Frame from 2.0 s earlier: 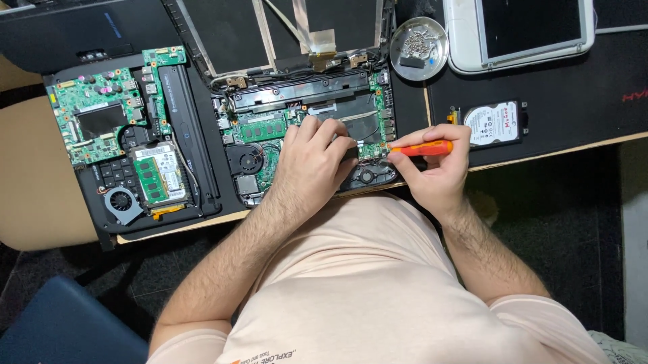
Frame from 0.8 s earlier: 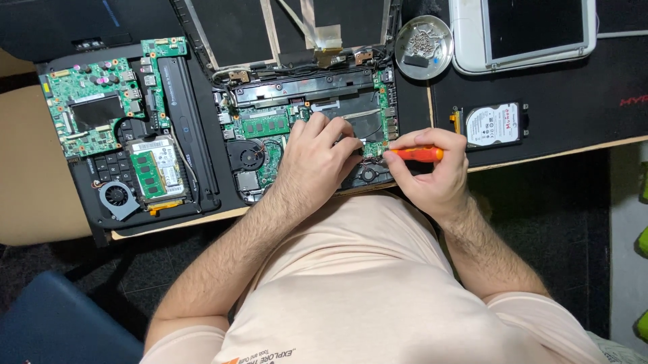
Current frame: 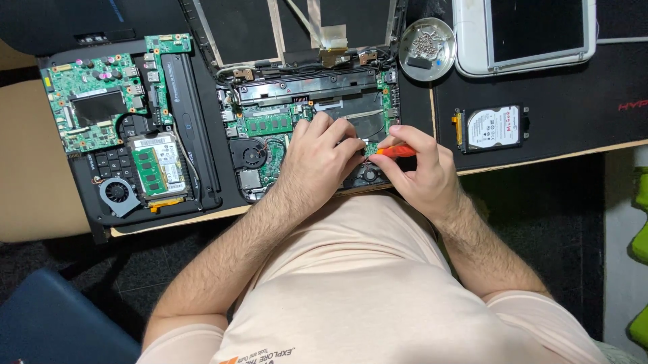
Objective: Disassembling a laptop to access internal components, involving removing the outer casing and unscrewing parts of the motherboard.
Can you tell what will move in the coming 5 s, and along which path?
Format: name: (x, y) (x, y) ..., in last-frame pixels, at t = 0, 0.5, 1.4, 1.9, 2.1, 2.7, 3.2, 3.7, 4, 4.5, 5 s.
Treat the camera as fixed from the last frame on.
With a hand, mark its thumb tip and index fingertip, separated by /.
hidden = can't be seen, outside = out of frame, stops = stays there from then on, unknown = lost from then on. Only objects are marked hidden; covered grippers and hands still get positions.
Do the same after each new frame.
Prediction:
right hand: (377, 153)/(393, 127) (369, 166)/(372, 142) (388, 164)/(398, 145) (397, 147)/(377, 150) (381, 175)/(392, 141) (400, 144)/(371, 135) (376, 161)/(392, 136) (392, 145)/(385, 125) stops

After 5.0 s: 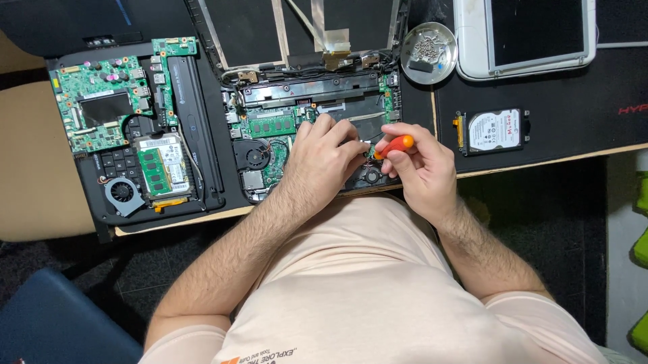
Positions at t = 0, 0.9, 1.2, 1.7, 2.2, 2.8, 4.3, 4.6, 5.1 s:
orange-red screwdriver: (393, 147) (391, 155) (387, 148) (392, 146) (401, 125) (400, 121) (400, 156) (397, 158) (404, 155)
right hand: (393, 150)/(387, 130) (387, 167)/(395, 129) (394, 155)/(384, 121) (390, 152)/(385, 120) (396, 126)/(408, 98) (396, 116)/(402, 96) (392, 159)/(413, 139) (390, 159)/(409, 140) (397, 159)/(420, 138)

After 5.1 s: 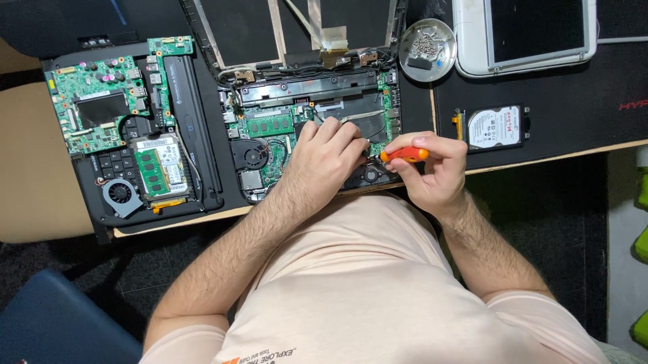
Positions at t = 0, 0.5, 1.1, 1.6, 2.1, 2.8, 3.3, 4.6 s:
orange-red screwdriver: (402, 155) (498, 42) (501, 51) (450, 113) (466, 157) (459, 192) (421, 194) (423, 213)
L-shaped green port board: (390, 115) (390, 115) (390, 115) (396, 117) (400, 154) (358, 216) (357, 219) (363, 224)
short flat ribbon cable: hidden hidden hidden hidden hidden (334, 186) (336, 191) (344, 199)
left hand: (364, 155)/(359, 142) (363, 156)/(360, 144) (363, 153)/(359, 146) (360, 157)/(356, 147) (356, 165)/(357, 131) (340, 189)/(340, 189) (342, 197)/(347, 197) (351, 207)/(351, 203)
right hand: (395, 158)/(418, 137) (462, 43)/(474, 27) (479, 54)/(473, 54) (401, 129)/(433, 123) (400, 148)/(435, 160) (437, 200)/(428, 204) (378, 202)/(394, 195) (371, 211)/(389, 212)

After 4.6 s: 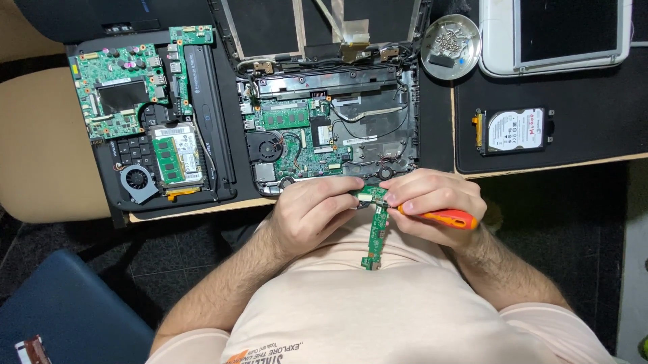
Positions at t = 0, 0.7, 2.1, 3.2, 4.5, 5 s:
orange-red screwdriver: (435, 215) (438, 220) (435, 219) (470, 207) (587, 131) (574, 149)
L-shaped green port board: (378, 224) (379, 226) (378, 231) (422, 182) (528, 91) (522, 92)
short flat ribbon cable: (355, 197) (357, 200) (357, 205) (381, 186) (402, 191) (401, 185)
left hand: (362, 206)/(363, 201) (362, 205)/(361, 204) (362, 211)/(361, 210) (371, 181)/(381, 185) (398, 197)/(391, 193) (394, 191)/(393, 186)
right hand: (383, 210)/(401, 213) (384, 215)/(404, 218) (385, 217)/(399, 219) (418, 195)/(429, 173) (558, 115)/(567, 97) (518, 156)/(538, 129)

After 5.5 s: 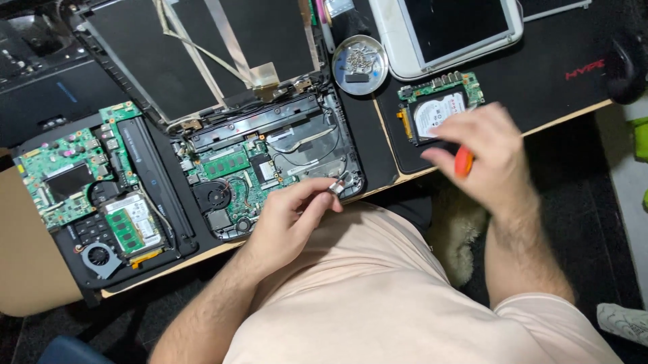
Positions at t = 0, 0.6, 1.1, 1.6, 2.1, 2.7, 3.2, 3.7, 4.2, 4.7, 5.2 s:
orange-red screwdriver: (464, 159) (481, 135) (496, 113) (348, 184) (351, 171) (330, 163) (330, 163) (330, 163) (352, 159) (356, 153) (357, 143)
left hand: (327, 195)/(340, 192) (334, 206)/(334, 170) (278, 228)/(276, 226) (254, 227)/(238, 237) (268, 231)/(241, 238) (267, 232)/(240, 240) (267, 230)/(239, 243) (260, 227)/(242, 238) (250, 231)/(238, 237) (241, 240)/(221, 243) (238, 222)/(229, 226)
right hand: (420, 152)/(434, 134) (447, 111)/(441, 119) (486, 82)/(481, 79) (366, 180)/(369, 167) (366, 177)/(358, 150) (297, 217)/(292, 181) (296, 223)/(291, 185) (341, 174)/(338, 168) (366, 146)/(383, 159) (383, 140)/(381, 131) (394, 135)/(387, 134)

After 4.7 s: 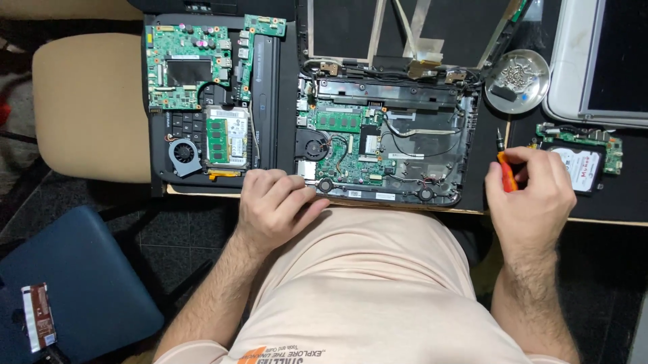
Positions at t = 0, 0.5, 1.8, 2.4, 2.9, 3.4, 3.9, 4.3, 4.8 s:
orange-red screwdriver: (505, 168) (519, 159) (506, 174) (462, 145) (387, 148) (379, 150) (379, 150) (390, 145) (399, 126)
left hand: (330, 199)/(311, 194) (334, 181)/(324, 181) (319, 179)/(304, 183) (385, 184)/(376, 153) (381, 179)/(371, 153) (378, 178)/(371, 154) (378, 178)/(371, 154) (376, 176)/(370, 157) (376, 175)/(374, 150)
right hand: (502, 165)/(508, 156) (522, 166)/(520, 161) (490, 165)/(523, 166) (448, 145)/(449, 141) (393, 150)/(390, 132) (391, 149)/(391, 137) (379, 149)/(387, 139) (385, 144)/(384, 140) (394, 126)/(393, 118)

